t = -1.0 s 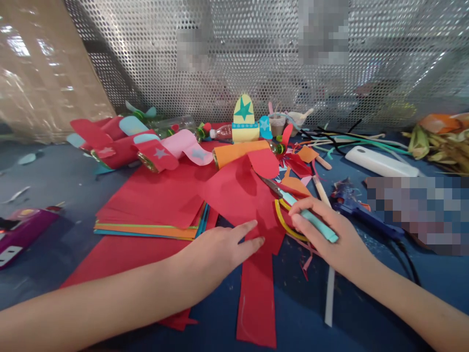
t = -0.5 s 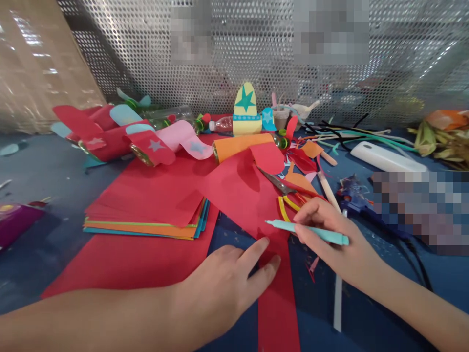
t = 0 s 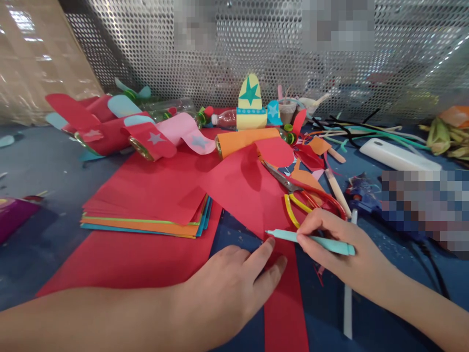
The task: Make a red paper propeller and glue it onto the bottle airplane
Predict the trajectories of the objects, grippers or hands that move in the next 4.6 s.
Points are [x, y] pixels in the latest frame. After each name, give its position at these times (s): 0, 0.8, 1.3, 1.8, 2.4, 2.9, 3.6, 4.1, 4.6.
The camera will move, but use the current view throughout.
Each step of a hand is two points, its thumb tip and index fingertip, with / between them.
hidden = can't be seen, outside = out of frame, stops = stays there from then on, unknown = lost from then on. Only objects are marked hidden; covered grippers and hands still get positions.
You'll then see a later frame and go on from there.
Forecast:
light teal pen: [311, 242] [308, 239] [319, 232] [315, 250] [310, 244] [322, 239] [338, 247] [339, 240] [320, 232]
right hand: [297, 235]/[304, 245] [297, 233]/[306, 246] [307, 225]/[311, 235] [290, 243]/[295, 244] [291, 238]/[294, 245] [301, 228]/[311, 243] [314, 234]/[329, 250] [310, 225]/[320, 236] [298, 224]/[307, 231]

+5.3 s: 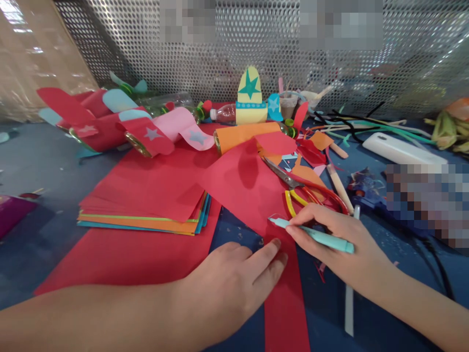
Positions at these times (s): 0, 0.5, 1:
light teal pen: [312, 235] [312, 242] [334, 234]
right hand: [291, 228]/[298, 235] [289, 234]/[295, 242] [307, 219]/[313, 232]

